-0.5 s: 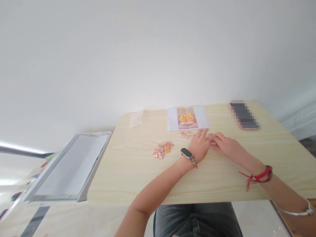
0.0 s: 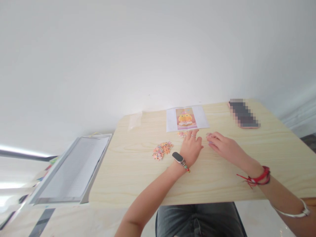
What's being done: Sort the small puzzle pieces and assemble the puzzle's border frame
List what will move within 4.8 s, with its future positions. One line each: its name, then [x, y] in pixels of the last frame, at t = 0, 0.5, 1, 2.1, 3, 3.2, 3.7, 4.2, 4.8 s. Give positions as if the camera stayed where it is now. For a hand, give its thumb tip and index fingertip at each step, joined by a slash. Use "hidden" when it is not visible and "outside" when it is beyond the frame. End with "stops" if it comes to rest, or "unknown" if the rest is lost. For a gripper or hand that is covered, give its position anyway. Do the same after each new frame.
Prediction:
purple puzzle piece: hidden hidden [195, 144] [168, 155] [219, 143] [219, 143] [212, 143] hidden hidden
left hand: [202, 146]/[200, 142] [180, 149]/[180, 145] [188, 147]/[190, 143] [162, 156]/[166, 153] [213, 139]/[214, 140] [213, 140]/[214, 140] [207, 138]/[208, 137] [174, 142]/[176, 139] [179, 144]/[180, 140]
right hand: [210, 144]/[206, 142] [192, 141]/[194, 140] [198, 142]/[199, 147] [174, 152]/[174, 154] [224, 142]/[221, 144] [222, 144]/[221, 146] [217, 144]/[215, 144] [196, 137]/[196, 139] [190, 132]/[188, 134]

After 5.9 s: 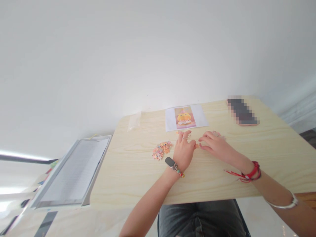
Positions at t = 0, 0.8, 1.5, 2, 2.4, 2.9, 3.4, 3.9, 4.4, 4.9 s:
orange-pink puzzle piece: [197, 145] [217, 142] hidden hidden hidden hidden hidden hidden hidden hidden
yellow puzzle piece with dark spot: hidden hidden hidden [188, 136] [190, 145] [190, 146] [167, 152] [168, 154] hidden hidden
left hand: [195, 145]/[194, 147] [212, 140]/[213, 141] [180, 140]/[181, 137] [179, 145]/[179, 142] [185, 148]/[187, 145] [184, 144]/[187, 145] [162, 154]/[165, 154] [162, 155]/[165, 153] [180, 142]/[182, 140] [180, 141]/[182, 135]
right hand: [202, 145]/[200, 145] [221, 145]/[218, 144] [204, 142]/[200, 141] [192, 135]/[191, 139] [194, 144]/[192, 145] [195, 145]/[195, 148] [176, 150]/[175, 151] [184, 144]/[183, 146] [189, 139]/[191, 138] [190, 139]/[191, 139]

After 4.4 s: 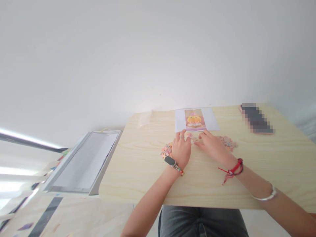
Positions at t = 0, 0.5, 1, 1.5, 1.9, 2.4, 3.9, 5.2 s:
pale yellow puzzle piece: [194, 140] [194, 141] [192, 151] [177, 155] hidden hidden hidden hidden
left hand: [188, 144]/[191, 142] [188, 143]/[191, 137] [187, 154]/[189, 152] [173, 160]/[176, 158] [169, 156]/[171, 152] [178, 153]/[181, 150] [197, 147]/[198, 148] [185, 148]/[186, 146]
right hand: [197, 142]/[200, 141] [198, 142]/[199, 142] [196, 153]/[196, 152] unknown

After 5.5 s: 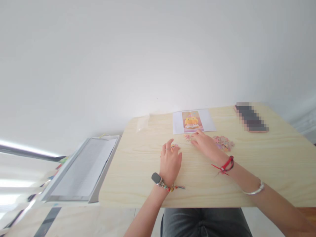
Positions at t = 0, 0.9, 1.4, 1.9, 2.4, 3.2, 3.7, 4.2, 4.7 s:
pink puzzle piece: hidden [186, 136] [187, 137] [191, 141] [224, 145] hidden hidden hidden hidden
pink patterned puzzle piece: hidden hidden hidden hidden [190, 139] [190, 139] [190, 139] [195, 146] [187, 148]
left hand: [179, 152]/[180, 149] [180, 142]/[181, 139] [185, 140]/[185, 140] [189, 143]/[189, 142] [220, 146]/[220, 145] [183, 143]/[183, 139] [184, 144]/[183, 141] [192, 147]/[192, 147] [183, 149]/[184, 150]
right hand: [193, 140]/[192, 139] [188, 137]/[188, 138] [188, 140]/[189, 141] [194, 143]/[193, 143] [227, 148]/[224, 147] [217, 144]/[212, 142] [191, 139]/[192, 140] [195, 146]/[198, 145] [192, 148]/[189, 149]

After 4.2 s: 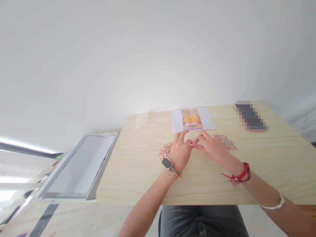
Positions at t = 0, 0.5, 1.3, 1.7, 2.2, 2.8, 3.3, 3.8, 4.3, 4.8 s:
pink patterned puzzle piece: [194, 144] [186, 146] [170, 146] hidden hidden hidden hidden hidden hidden hidden
grey-green puzzle piece: hidden hidden hidden hidden [188, 141] [193, 151] [192, 151] [185, 149] [222, 142] [218, 143]
left hand: [191, 145]/[191, 145] [182, 147]/[183, 149] [166, 149]/[167, 148] [176, 145]/[177, 145] [183, 142]/[185, 139] [186, 152]/[189, 148] [189, 152]/[189, 150] [183, 152]/[184, 149] [219, 143]/[219, 142] [211, 145]/[210, 140]
right hand: [195, 144]/[197, 144] [191, 146]/[188, 148] [176, 144]/[176, 147] [195, 141]/[192, 140] [191, 140]/[191, 140] [198, 151]/[194, 150] [195, 152]/[193, 151] [189, 151]/[187, 149] [225, 145]/[223, 144] [222, 144]/[217, 140]

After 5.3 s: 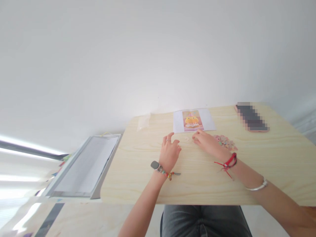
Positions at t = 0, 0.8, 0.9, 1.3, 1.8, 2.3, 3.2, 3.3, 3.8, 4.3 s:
yellow-orange puzzle piece: hidden [194, 146] [193, 147] [192, 147] [184, 142] [172, 145] hidden hidden hidden hidden
lilac puzzle piece: hidden hidden hidden hidden hidden hidden [188, 139] [189, 140] [192, 144] [196, 143]
left hand: [178, 147]/[180, 144] [187, 145]/[191, 144] [187, 144]/[190, 146] [186, 145]/[188, 147] [179, 142]/[180, 142] [167, 145]/[169, 145] [182, 141]/[186, 139] [184, 142]/[186, 141] [185, 144]/[189, 143] [191, 142]/[192, 143]
right hand: [195, 140]/[194, 142] [198, 146]/[197, 146] [197, 148]/[197, 148] [197, 148]/[196, 150] [189, 143]/[190, 145] [178, 142]/[179, 146] [190, 140]/[191, 141] [191, 140]/[192, 143] [195, 145]/[195, 144] [200, 144]/[200, 144]

